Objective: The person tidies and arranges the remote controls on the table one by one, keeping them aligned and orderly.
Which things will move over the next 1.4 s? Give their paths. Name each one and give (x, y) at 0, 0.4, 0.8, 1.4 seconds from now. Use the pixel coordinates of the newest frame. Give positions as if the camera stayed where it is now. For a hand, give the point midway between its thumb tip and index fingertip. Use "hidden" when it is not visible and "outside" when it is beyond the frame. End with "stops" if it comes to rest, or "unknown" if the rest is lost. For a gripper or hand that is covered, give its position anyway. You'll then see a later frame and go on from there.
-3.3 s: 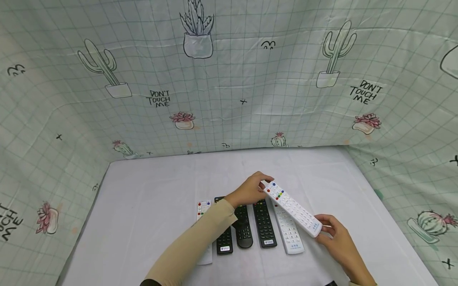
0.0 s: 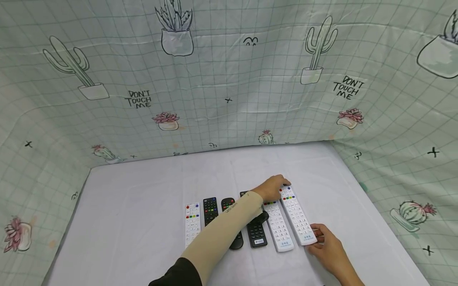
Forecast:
left hand: (285, 189) (286, 189) (286, 190) (274, 185)

